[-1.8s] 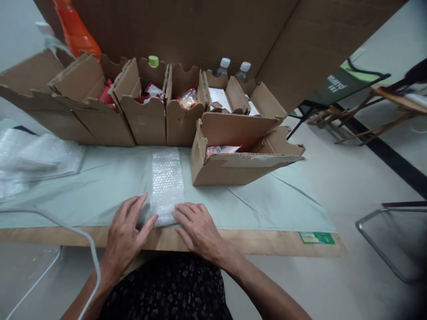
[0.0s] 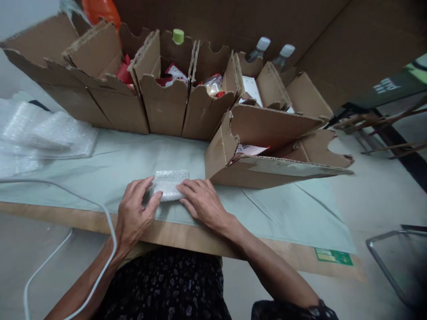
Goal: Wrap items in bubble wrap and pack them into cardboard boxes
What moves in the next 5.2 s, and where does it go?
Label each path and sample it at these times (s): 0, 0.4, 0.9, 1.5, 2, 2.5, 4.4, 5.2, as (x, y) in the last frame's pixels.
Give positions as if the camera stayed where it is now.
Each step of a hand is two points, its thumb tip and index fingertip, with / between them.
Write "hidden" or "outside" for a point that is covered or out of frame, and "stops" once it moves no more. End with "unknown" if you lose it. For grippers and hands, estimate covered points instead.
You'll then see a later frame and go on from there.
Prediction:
bubble wrap strip: (169, 186) (167, 208) (247, 215) (278, 154) (280, 160) (280, 160) hidden hidden
cardboard box with red snack packets: (270, 156) (270, 156) (270, 156) (270, 156) (270, 156) (255, 169) (339, 134) (340, 129)
left hand: (158, 191)/(154, 178) (165, 211)/(165, 194) (177, 221)/(179, 196) (198, 209)/(206, 197) (199, 210)/(200, 185) (212, 198)/(200, 170) (214, 218)/(223, 210) (213, 219)/(222, 210)
right hand: (181, 199)/(176, 190) (181, 214)/(173, 206) (276, 221)/(267, 208) (280, 153)/(286, 157) outside/(416, 159) (270, 198)/(271, 192) (304, 147)/(370, 141) (307, 150)/(369, 142)

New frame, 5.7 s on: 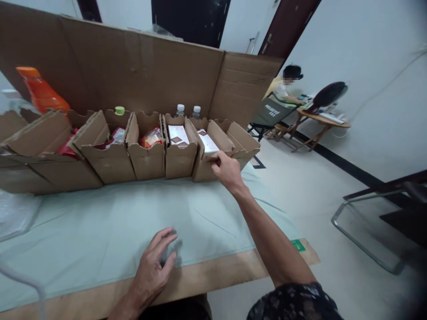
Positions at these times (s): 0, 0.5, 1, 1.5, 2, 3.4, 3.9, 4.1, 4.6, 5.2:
cardboard box with white carton: (211, 151) (263, 245) (179, 189) (164, 176) (139, 177) (155, 177) stops
bubble wrap strip: hidden hidden hidden hidden outside (51, 285) (81, 258) (74, 267) (75, 244) (70, 243)
left hand: (171, 250)/(178, 237) (193, 248)/(184, 213) (149, 213)/(147, 205) (138, 212)/(125, 191) (138, 217)/(126, 191) (85, 283)/(98, 261) (60, 305)/(67, 271) (48, 307)/(53, 270) (27, 306)/(42, 278) (61, 297)/(65, 282)
right hand: (212, 163)/(210, 161) outside/(352, 276) (209, 214)/(211, 199) (194, 191)/(194, 171) (154, 179)/(153, 160) (19, 276)/outside (79, 199)/(71, 207) (121, 259)/(90, 258) (99, 240)/(93, 247) (97, 283)/(84, 260)

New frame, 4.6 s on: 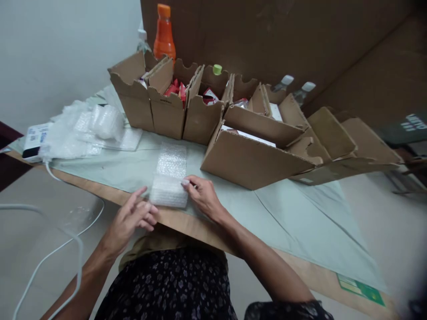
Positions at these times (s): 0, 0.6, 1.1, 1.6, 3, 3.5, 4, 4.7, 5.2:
cardboard box with white carton: (257, 151) (257, 151) (257, 151) (257, 151) (257, 151) (257, 151) (257, 151) (212, 159) (241, 181)
bubble wrap strip: (170, 178) (170, 176) (171, 188) (175, 188) (193, 209) (260, 219) (350, 232) stops
left hand: (153, 201)/(147, 189) (160, 207)/(161, 199) (159, 205)/(164, 196) (161, 206)/(166, 196) unknown
right hand: (185, 183)/(179, 186) (181, 212)/(176, 192) (186, 199)/(180, 194) (182, 202)/(175, 199) (214, 218)/(213, 206) unknown

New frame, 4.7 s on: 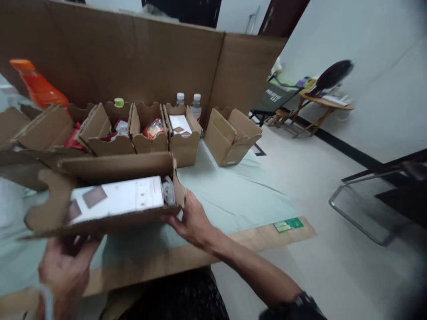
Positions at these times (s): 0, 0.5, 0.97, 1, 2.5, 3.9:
cardboard box with red snack packets: (232, 137) (232, 137) (232, 137) (232, 137) (232, 137) (248, 138)
cardboard box with white carton: (110, 197) (150, 202) (224, 187) (224, 186) (239, 168) (218, 141)
left hand: (112, 216)/(88, 199) (132, 228)/(119, 212) (190, 196)/(175, 176) (190, 201)/(176, 180) (223, 206)/(221, 181) (212, 165)/(204, 149)
right hand: (168, 211)/(171, 181) (188, 224)/(193, 203) unknown

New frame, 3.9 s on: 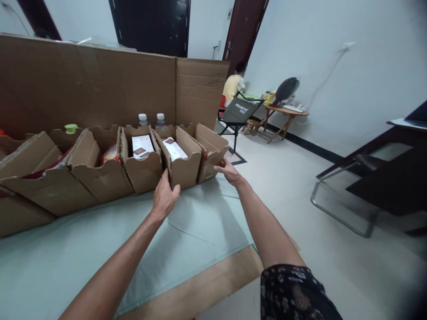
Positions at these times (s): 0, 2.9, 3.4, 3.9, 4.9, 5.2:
cardboard box with white carton: (142, 158) hidden hidden (68, 225) (47, 219) (46, 212)
right hand: (212, 167)/(211, 154) (157, 278)/(152, 254) (172, 239)/(170, 221) (136, 244)/(137, 215) (109, 240)/(116, 216) (128, 231)/(135, 211)

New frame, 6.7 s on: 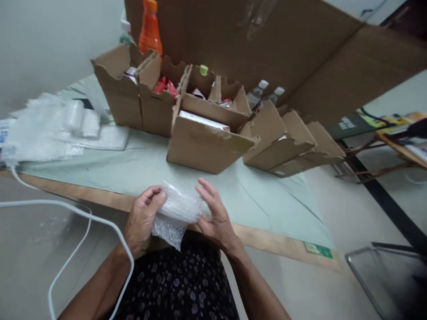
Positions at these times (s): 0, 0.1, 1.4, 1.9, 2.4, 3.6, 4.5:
bubble wrap strip: (176, 213) (182, 219) (227, 219) (235, 213) (231, 201) (229, 208) (221, 217)
left hand: (168, 194)/(166, 189) (178, 199)/(175, 190) (225, 240)/(218, 229) (230, 240)/(223, 225) (216, 217)/(211, 221) (222, 219)/(224, 214) (224, 214)/(214, 206)
right hand: (196, 212)/(192, 190) (204, 217)/(195, 206) (261, 171)/(259, 165) (251, 241)/(247, 226) (239, 243)/(238, 228) (242, 233)/(239, 220) (239, 226)/(236, 216)

